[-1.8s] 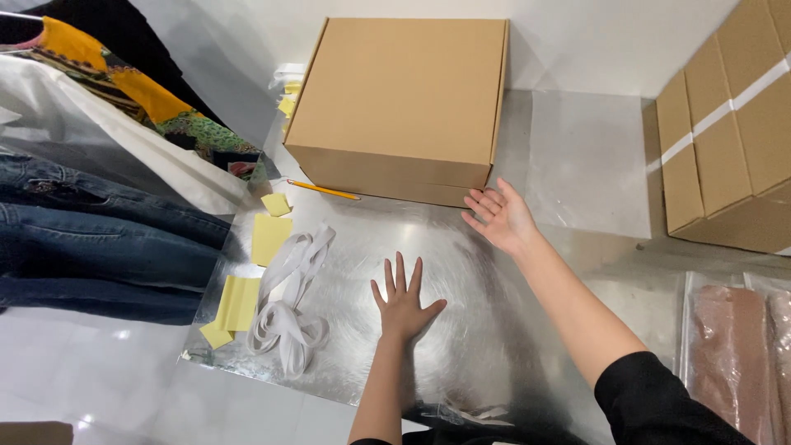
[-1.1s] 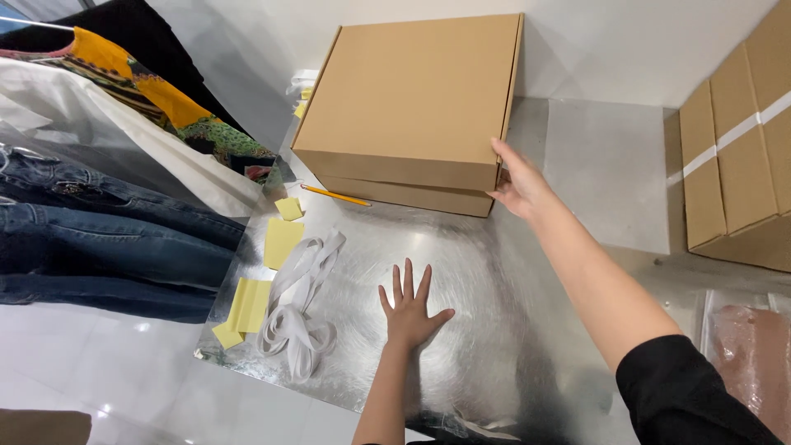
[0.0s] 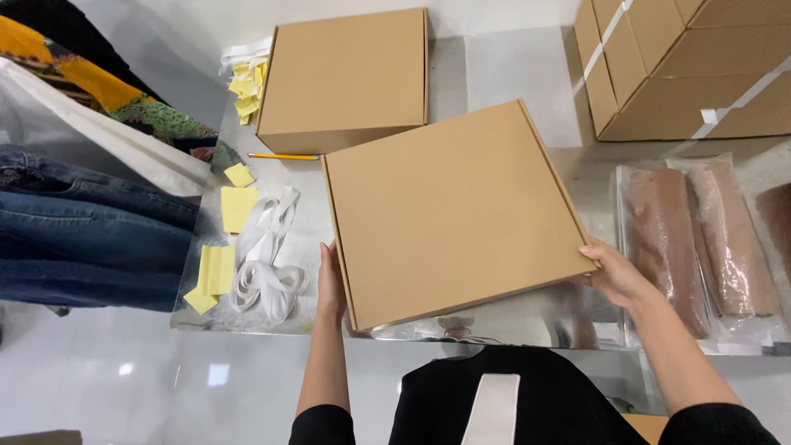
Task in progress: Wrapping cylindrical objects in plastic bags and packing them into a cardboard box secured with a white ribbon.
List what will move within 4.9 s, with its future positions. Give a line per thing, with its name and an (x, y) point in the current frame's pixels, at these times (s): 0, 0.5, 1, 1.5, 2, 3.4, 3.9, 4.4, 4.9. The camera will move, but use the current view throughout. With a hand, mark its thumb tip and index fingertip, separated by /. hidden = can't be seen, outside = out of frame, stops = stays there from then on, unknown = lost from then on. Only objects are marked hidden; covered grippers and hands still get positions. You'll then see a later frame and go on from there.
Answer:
cardboard mailer box: (452, 213) (443, 210) (448, 210) (455, 222) (459, 205) (418, 139) (418, 139) (425, 151) (428, 149)
reddish-brown roll in plastic bag: (664, 247) (664, 247) (664, 247) (664, 247) (664, 247) (664, 247) (647, 261) (623, 138) (431, 168)
left hand: (323, 244)/(349, 231) (346, 238)/(341, 232) (350, 228)/(345, 221) (333, 239)/(361, 222) (350, 240)/(350, 223) (387, 202)/(393, 180) (492, 238)/(507, 225) (357, 261)/(340, 237) (354, 255)/(340, 236)
right hand: (579, 250)/(564, 235) (561, 235)/(557, 242) (563, 234)/(568, 250) (619, 244)/(577, 269) (671, 90)/(626, 117) (684, 231)/(701, 225) (631, 256)/(672, 257) (605, 174)/(632, 138) (438, 179)/(416, 155)

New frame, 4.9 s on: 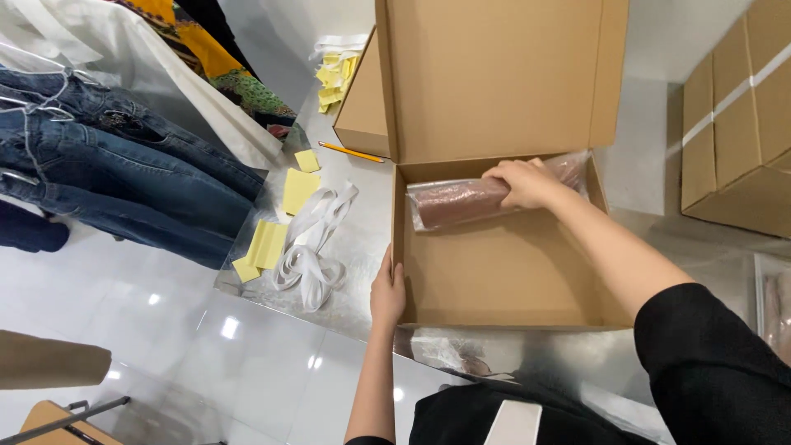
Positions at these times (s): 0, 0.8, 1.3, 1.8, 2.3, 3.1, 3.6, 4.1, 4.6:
cardboard mailer box: (501, 179) (484, 176) (483, 167) (483, 167) (496, 173) (506, 181) (504, 169) (506, 175) (521, 208)
beige roll in plastic bag: (777, 309) (777, 309) outside outside (747, 217) (501, 261) stops
left hand: (400, 265)/(390, 242) (397, 256)/(385, 230) (492, 288)/(491, 257) (478, 277)/(478, 262) (407, 253)/(391, 225) (398, 257)/(394, 241) (395, 258)/(396, 239) (396, 257)/(398, 243) (398, 252)/(396, 242)
right hand: (500, 209)/(484, 180) outside (765, 366)/outside (764, 368)/outside (723, 281)/(774, 260) (516, 251)/(508, 205) (607, 86)/(617, 77) (630, 121)/(616, 121) (680, 211)/(659, 203)

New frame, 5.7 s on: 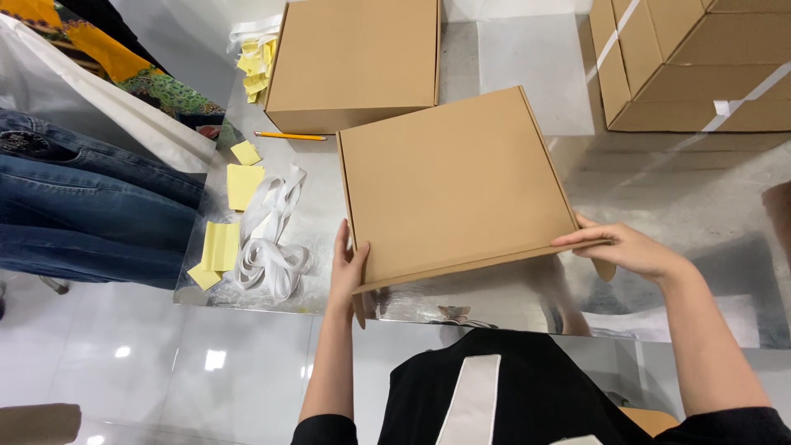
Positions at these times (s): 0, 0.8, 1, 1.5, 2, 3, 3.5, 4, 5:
cardboard mailer box: (451, 188) (462, 177) (469, 152) (461, 107) (461, 97) (457, 114) (455, 195) (458, 203) (448, 182)
white ribbon: (272, 266) (272, 266) (272, 266) (272, 266) (272, 266) (272, 266) (272, 266) (272, 266) outside
left hand: (364, 243)/(344, 221) (287, 218)/(309, 190) (272, 180)/(291, 143) (256, 127)/(276, 90) (261, 111)/(272, 77) (316, 149)/(281, 119) (313, 223)/(324, 200) (315, 242)/(317, 234) outside
right hand: (579, 255)/(552, 247) (670, 203)/(610, 143) (676, 127)/(626, 77) (678, 40)/(630, 18) (664, 29)/(630, 5) (595, 91)/(627, 32) (577, 165)/(562, 152) (528, 181)/(532, 160) (384, 274)/(373, 256)

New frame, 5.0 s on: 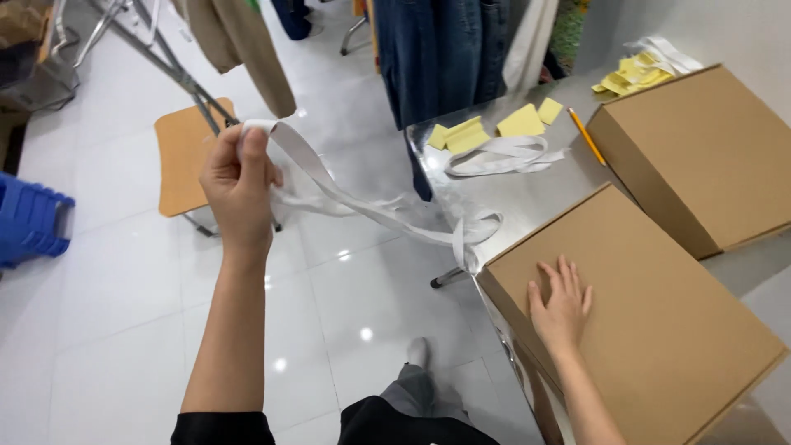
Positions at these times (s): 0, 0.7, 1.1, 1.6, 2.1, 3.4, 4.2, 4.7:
white ribbon: (352, 204) (122, 306) (59, 332) (102, 311) (129, 300) (189, 266) (176, 259) (74, 323)
left hand: (254, 131)/(265, 128) (126, 295)/(138, 294) outside (149, 295)/(149, 275) (135, 309)/(137, 289) (43, 324)/(28, 299) (148, 310)/(151, 315) (90, 307)/(111, 314)
right hand: (531, 282)/(540, 266) (171, 294)/(166, 269) (209, 304)/(215, 299) (82, 312)/(91, 314) (153, 276)/(151, 273) (233, 224)/(242, 226) (262, 194)/(267, 200) (185, 256)/(187, 251)

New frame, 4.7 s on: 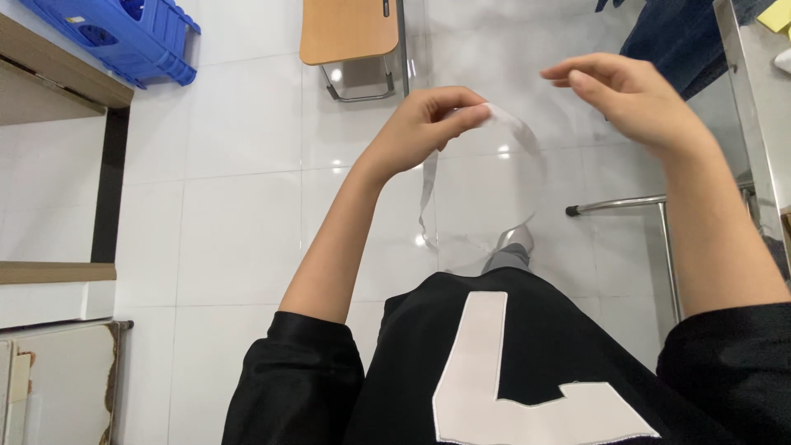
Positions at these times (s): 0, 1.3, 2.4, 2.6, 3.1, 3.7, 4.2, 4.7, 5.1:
white ribbon: (509, 121) (628, 175) outside outside outside outside outside outside outside
left hand: (485, 112)/(491, 129) (564, 167)/(552, 178) outside outside outside outside outside outside outside
right hand: (569, 78)/(551, 74) (687, 151)/(731, 191) outside outside outside outside outside outside outside

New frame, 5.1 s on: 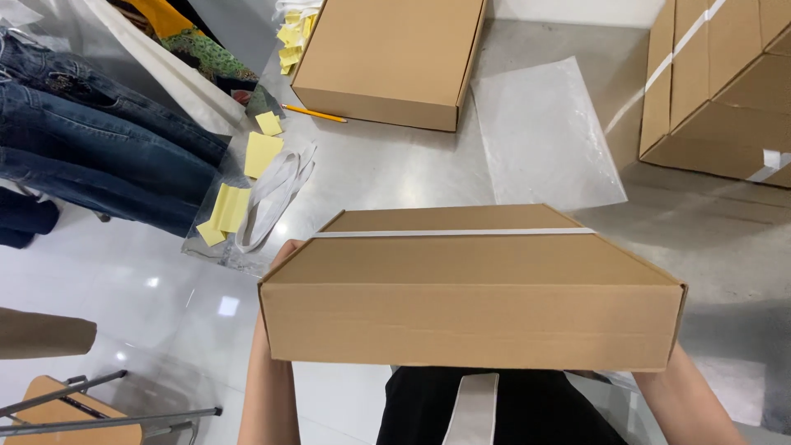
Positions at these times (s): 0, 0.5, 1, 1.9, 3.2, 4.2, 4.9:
cardboard mailer box: (470, 290) (481, 192) (485, 196) (442, 169) stops
white ribbon: (455, 232) (473, 146) (472, 151) (549, 256) (438, 242) (432, 239) (430, 252)
left hand: (321, 246)/(328, 251) (329, 226)/(336, 231) (316, 218)/(326, 221) (295, 221)/(300, 223) (413, 265)/(417, 259) (437, 243)/(429, 246) (426, 260)/(420, 248)
right hand: (577, 215)/(565, 221) (614, 233)/(598, 235) (607, 196)/(591, 201) (566, 179)/(560, 193) (450, 228)/(443, 230) (428, 228)/(432, 241) (431, 273)/(429, 249)

